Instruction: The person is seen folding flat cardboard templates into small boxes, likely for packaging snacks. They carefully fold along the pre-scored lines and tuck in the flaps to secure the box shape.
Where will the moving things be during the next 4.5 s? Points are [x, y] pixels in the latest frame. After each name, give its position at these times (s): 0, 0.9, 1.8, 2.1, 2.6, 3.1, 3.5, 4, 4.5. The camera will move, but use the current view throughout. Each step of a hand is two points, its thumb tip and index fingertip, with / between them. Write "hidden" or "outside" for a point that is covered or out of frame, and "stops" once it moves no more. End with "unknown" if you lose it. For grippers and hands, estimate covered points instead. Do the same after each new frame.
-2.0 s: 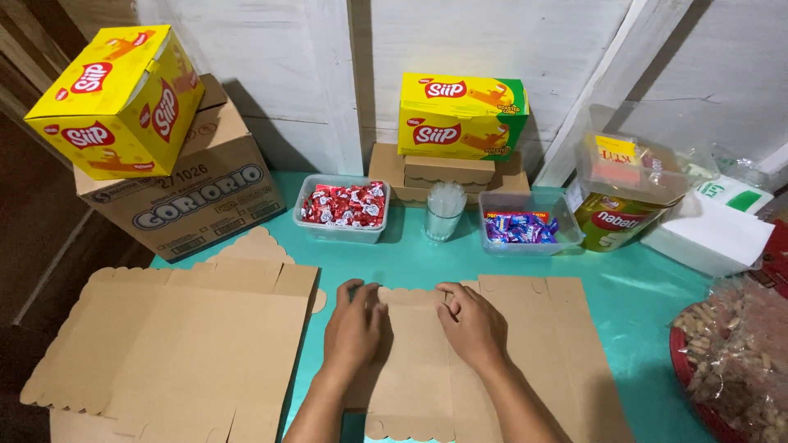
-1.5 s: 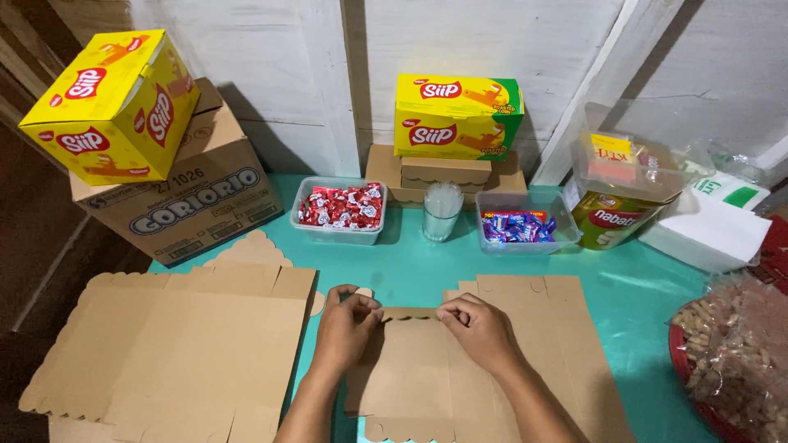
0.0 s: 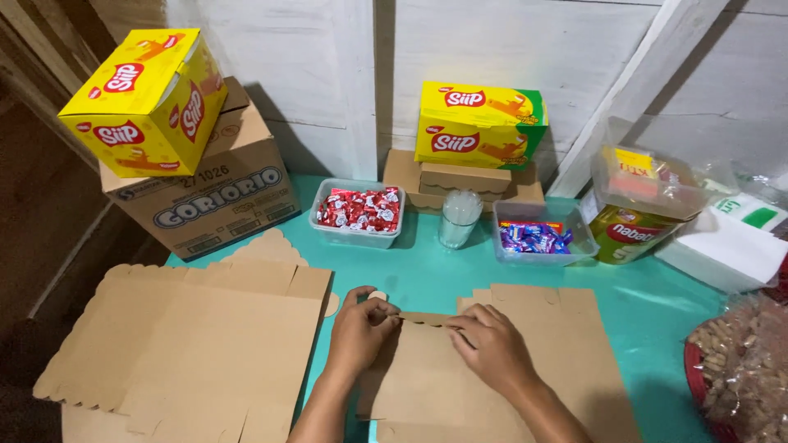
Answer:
left hand: [394, 320]/[395, 315] [450, 333]/[451, 329] [454, 328]/[453, 307] [454, 329]/[458, 319] [450, 335]/[456, 322] [448, 336]/[463, 319] [451, 339]/[460, 319] [450, 343]/[462, 338] [485, 317]/[488, 312]
right hand: [453, 330]/[447, 322] [491, 318]/[492, 287] [501, 319]/[498, 318] [510, 340]/[494, 332] [497, 344]/[477, 335] [488, 344]/[465, 332] [510, 341]/[492, 330] [563, 317]/[558, 309] [550, 307]/[551, 279]

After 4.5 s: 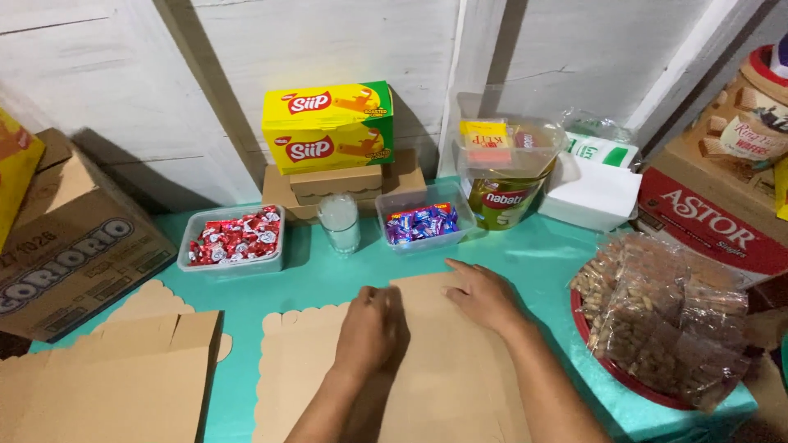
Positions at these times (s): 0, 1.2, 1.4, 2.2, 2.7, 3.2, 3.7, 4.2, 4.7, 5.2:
left hand: [383, 316]/[388, 309] [398, 286]/[398, 275] [395, 291]/[410, 309] [417, 342]/[416, 301] [411, 340]/[400, 284] [430, 355]/[414, 291] [412, 303]/[396, 305] [460, 307]/[460, 302] [463, 308]/[460, 286] [467, 312]/[474, 311]
right hand: [447, 288]/[447, 260] [459, 287]/[454, 277] [461, 304]/[461, 303] [462, 321]/[460, 324] [410, 321]/[416, 326] [456, 298]/[451, 299] [488, 281]/[489, 262] [484, 275]/[483, 255] [485, 275]/[488, 270] [501, 299]/[504, 300]

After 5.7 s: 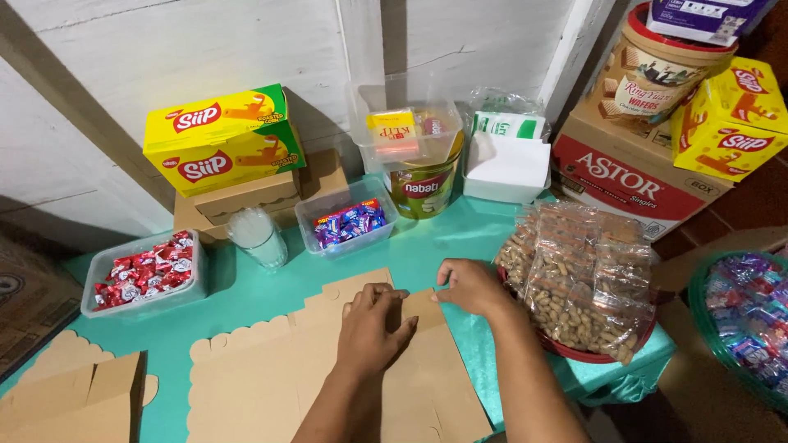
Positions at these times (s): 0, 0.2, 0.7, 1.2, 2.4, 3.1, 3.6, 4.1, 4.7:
scalloped brown cardboard box template: [337, 385] [338, 386] [339, 383] [340, 384] [328, 384] [309, 396] [322, 405] [330, 409] [333, 401]
left hand: [413, 320]/[405, 295] [413, 321]/[405, 295] [411, 324]/[403, 298] [386, 325]/[396, 305] [307, 411]/[303, 370] [286, 404]/[261, 368] [302, 397]/[283, 352] [316, 393]/[297, 351] [307, 379]/[285, 346]
right hand: [431, 298]/[442, 288] [428, 300]/[439, 290] [404, 303]/[413, 295] [437, 279]/[437, 282] [360, 327]/[349, 301] [323, 397]/[320, 338] [343, 423]/[354, 373] [343, 377]/[347, 333] [383, 359]/[395, 341]

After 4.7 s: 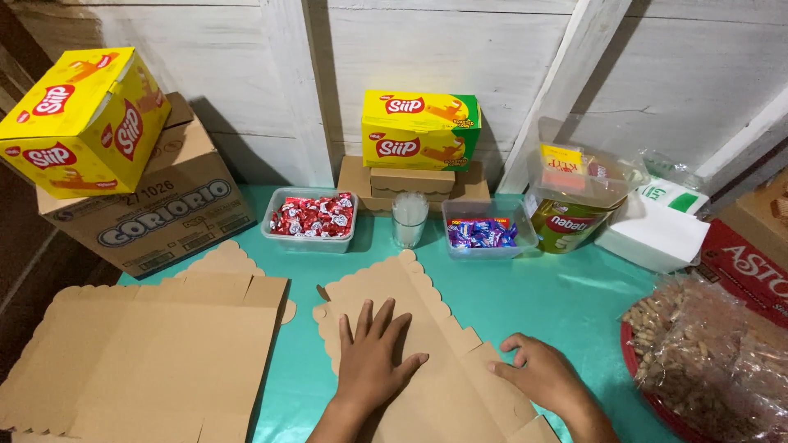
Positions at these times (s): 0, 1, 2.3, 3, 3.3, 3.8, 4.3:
scalloped brown cardboard box template: [437, 384] [479, 390] [497, 413] stops
left hand: [424, 355]/[408, 319] [449, 386]/[431, 343] [361, 331]/[368, 324] [367, 340]/[377, 336] [367, 338]/[377, 336] [365, 338]/[376, 330] [362, 337]/[375, 327]
right hand: [491, 365]/[501, 354] [540, 384]/[546, 370] [397, 328]/[396, 323] [389, 339]/[388, 334] [386, 350]/[387, 343] [386, 355]/[382, 351] [387, 353]/[388, 350]

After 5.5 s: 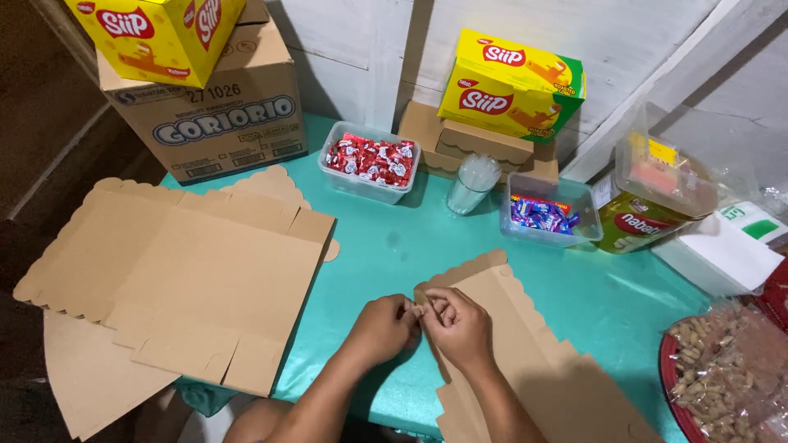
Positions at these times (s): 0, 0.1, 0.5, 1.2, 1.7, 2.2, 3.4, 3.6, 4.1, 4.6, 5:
left hand: [414, 310]/[411, 327] [418, 308]/[412, 323] [413, 313]/[420, 321] [418, 309]/[423, 315] [421, 310]/[426, 315] stops
right hand: [429, 308]/[426, 298] [430, 306]/[427, 292] [438, 313]/[433, 314] [431, 302]/[428, 305] [437, 304]/[436, 309] [436, 306]/[436, 311] [439, 321]/[438, 322] [433, 317]/[437, 319] [443, 316]/[442, 318] [435, 303]/[430, 310] [435, 303]/[431, 312]

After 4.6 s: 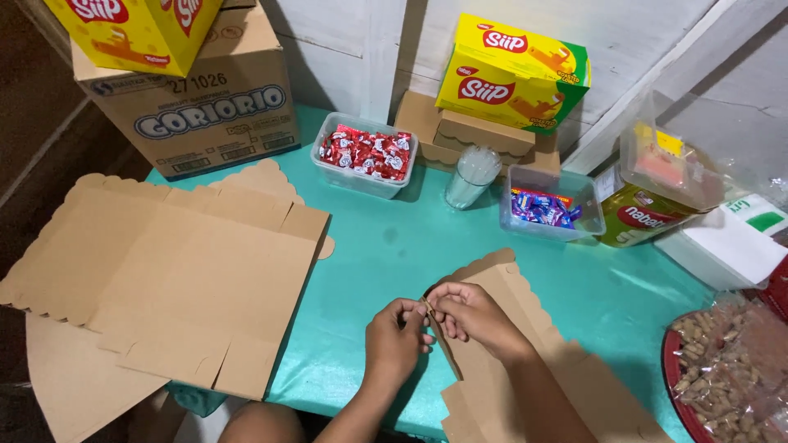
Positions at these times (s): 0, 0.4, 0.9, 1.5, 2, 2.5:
scalloped brown cardboard box template: [532, 391] [533, 394] [533, 394] [534, 393] [542, 388] [568, 386]
left hand: [421, 308]/[429, 315] [421, 309]/[431, 315] [427, 300]/[426, 322] [416, 319]/[417, 327] [417, 311]/[410, 330] [429, 315]/[408, 339]
right hand: [434, 301]/[429, 308] [434, 301]/[430, 310] [431, 303]/[427, 307] [524, 280]/[533, 263] [542, 285]/[544, 283] [533, 309]/[514, 290]

